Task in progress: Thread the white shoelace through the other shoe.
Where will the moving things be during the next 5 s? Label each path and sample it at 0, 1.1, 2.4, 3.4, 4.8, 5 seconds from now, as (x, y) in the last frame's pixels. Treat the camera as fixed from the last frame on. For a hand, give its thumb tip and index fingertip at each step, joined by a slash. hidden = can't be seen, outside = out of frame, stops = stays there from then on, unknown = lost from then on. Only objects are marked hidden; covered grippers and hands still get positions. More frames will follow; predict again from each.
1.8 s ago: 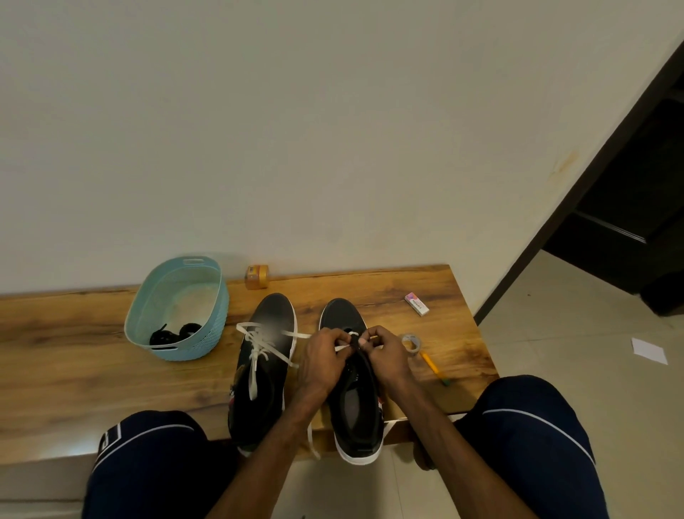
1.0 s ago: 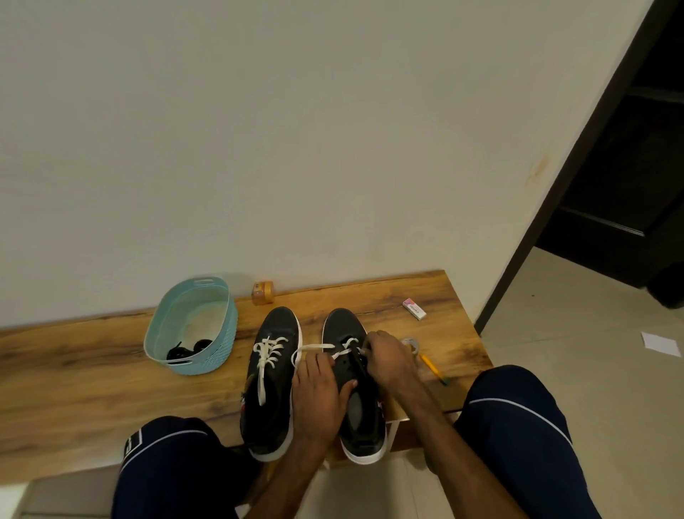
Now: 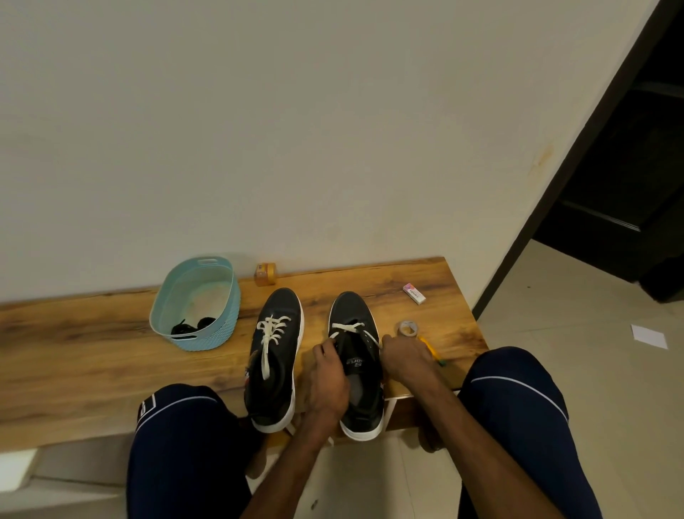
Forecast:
white shoelace: (353, 331) (344, 325) (338, 332) (340, 333) (325, 335) (311, 337)
left hand: (339, 365)/(331, 338) (325, 336)/(327, 334) (332, 338)/(331, 339) (323, 327)/(331, 333) (303, 309)/(311, 322) (287, 298)/(292, 315)
right hand: (386, 353)/(390, 351) (352, 322)/(347, 320) (343, 336)/(342, 325) (348, 342)/(374, 333) (339, 331)/(345, 328) (313, 342)/(304, 346)

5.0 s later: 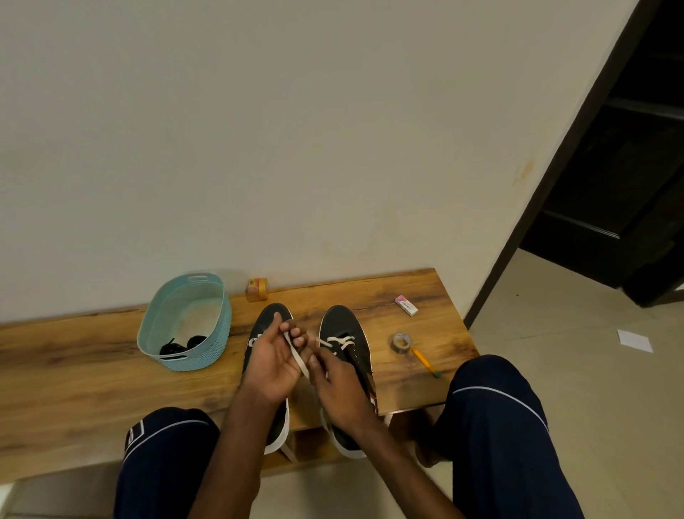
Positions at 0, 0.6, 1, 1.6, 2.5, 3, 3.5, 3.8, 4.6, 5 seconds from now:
white shoelace: (305, 353) (309, 351) (315, 357) (318, 360) (324, 353) (329, 347) (340, 347) (341, 347) (341, 346) (344, 353)
left hand: (280, 314)/(286, 330) (261, 334)/(271, 337) (261, 334)/(264, 358) (266, 345)/(276, 358) (351, 360)/(359, 381) (321, 350)/(322, 355) (346, 345)/(340, 346) (349, 347)/(342, 348) (349, 348)/(344, 345) (348, 363)/(335, 347)
right hand: (307, 358)/(298, 362) (341, 365)/(336, 383) (373, 350)/(367, 354) (384, 352)/(372, 349) (362, 369)/(355, 367) (349, 374)/(357, 348) (372, 367)/(361, 353) (372, 367)/(358, 353) (366, 356)/(353, 353) (359, 353)/(356, 352)

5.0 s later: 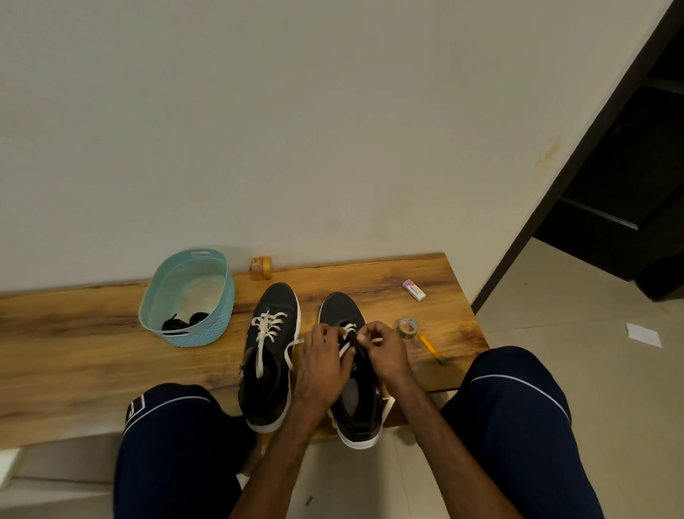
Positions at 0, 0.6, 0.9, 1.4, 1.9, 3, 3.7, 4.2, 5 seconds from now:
white shoelace: (348, 336) (348, 339) (340, 339) (356, 341) (359, 342) (344, 340) (338, 349) (324, 345) (341, 344)
left hand: (352, 347)/(339, 330) (352, 358)/(315, 338) (352, 369)/(319, 359) (360, 368)/(331, 352) (332, 350)/(331, 343) (330, 352)/(334, 349) (303, 329)/(309, 339) (280, 318)/(287, 325) (322, 375)/(323, 371)
right hand: (363, 337)/(360, 336) (386, 314)/(382, 310) (367, 342)/(366, 343) (407, 363)/(402, 362) (396, 354)/(401, 331) (343, 348)/(342, 348) (348, 370)/(379, 331) (352, 364)/(379, 347) (357, 358)/(380, 353)

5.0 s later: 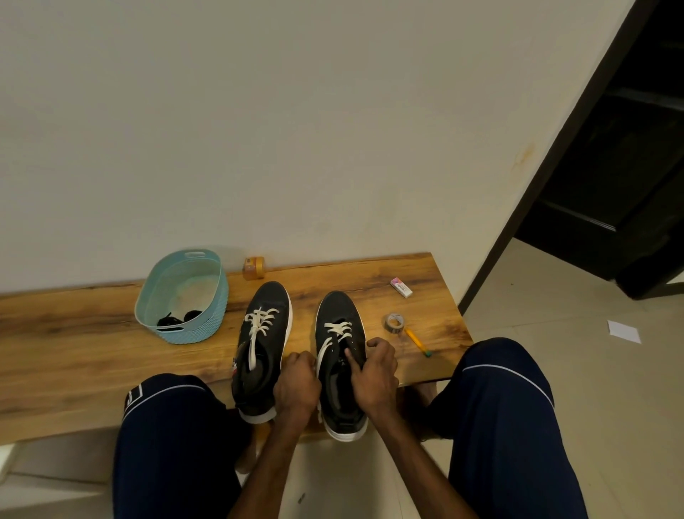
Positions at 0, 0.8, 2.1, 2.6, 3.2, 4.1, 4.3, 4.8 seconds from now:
white shoelace: (331, 337) (305, 344) (332, 333) (333, 330) (337, 331) (338, 337) (345, 339) (339, 335)
left hand: (313, 367)/(314, 364) (283, 314)/(290, 303) (319, 334)/(326, 338) (338, 337)/(338, 337) (347, 341)/(345, 335) (338, 363)/(301, 343) (337, 364)/(304, 345) (335, 358)/(323, 347)
right hand: (346, 349)/(368, 345) (310, 360)/(306, 334) (337, 346)/(346, 327) (360, 344)/(352, 339) (356, 340)/(352, 344) (359, 348)/(355, 345) (397, 363)/(398, 370) (358, 348)/(359, 353)

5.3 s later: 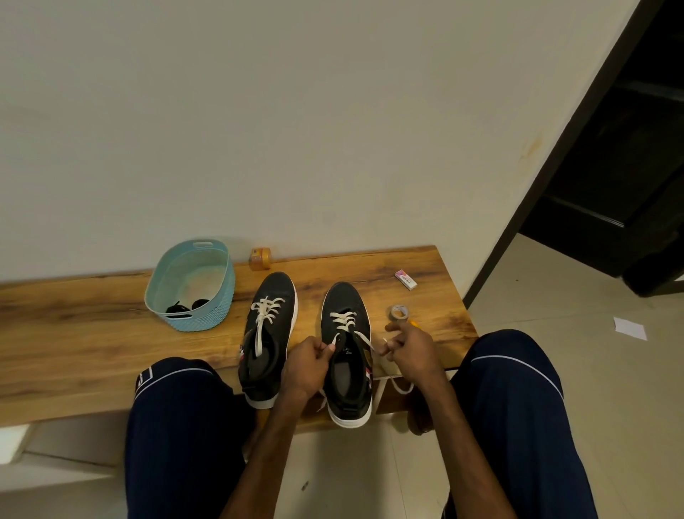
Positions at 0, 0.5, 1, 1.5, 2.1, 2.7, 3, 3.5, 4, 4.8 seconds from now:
white shoelace: (351, 329) (353, 328) (345, 324) (339, 324) (317, 329) (327, 345) (330, 341) (337, 332) (323, 334) (311, 340)
left hand: (331, 342)/(328, 352) (342, 342)/(331, 334) (333, 339)/(331, 333) (328, 340)/(332, 338) (247, 302)/(251, 302) (287, 398)/(284, 402) (296, 381)/(304, 381) (328, 348)/(329, 344) (288, 298)/(302, 294) (284, 311)/(292, 305)
right hand: (392, 347)/(387, 334) (386, 334)/(380, 328) (351, 334)/(352, 335) (342, 333)/(341, 335) (337, 350)/(349, 326) (355, 356)/(371, 330) (357, 358)/(369, 335) (356, 358)/(370, 337) (344, 340)/(353, 317) (311, 364)/(302, 367)

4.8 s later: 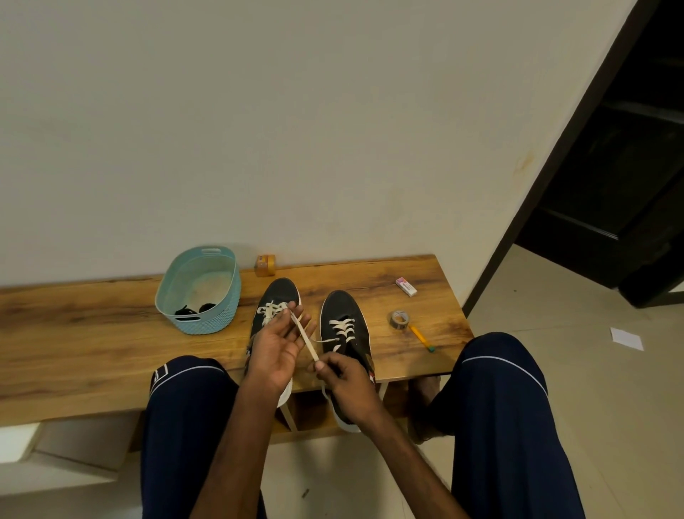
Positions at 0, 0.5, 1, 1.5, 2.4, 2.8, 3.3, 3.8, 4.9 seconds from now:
white shoelace: (316, 341) (326, 343) (339, 333) (337, 336) (345, 331) (346, 333) (367, 337) (344, 333) (346, 338)
left hand: (291, 313)/(298, 307) (289, 333)/(279, 345) (343, 341)/(346, 348) (329, 342)/(336, 341) (349, 338)/(348, 336) (355, 351)/(343, 332) (352, 354)/(313, 341) (347, 353)/(331, 343) (331, 346)/(329, 350)
right hand: (317, 364)/(308, 367) (358, 349)/(350, 346) (344, 348)/(349, 348) (350, 354)/(362, 341) (365, 346)/(359, 345) (362, 338)/(360, 343) (476, 292)/(472, 292) (364, 341)/(359, 334) (369, 343)/(367, 345)

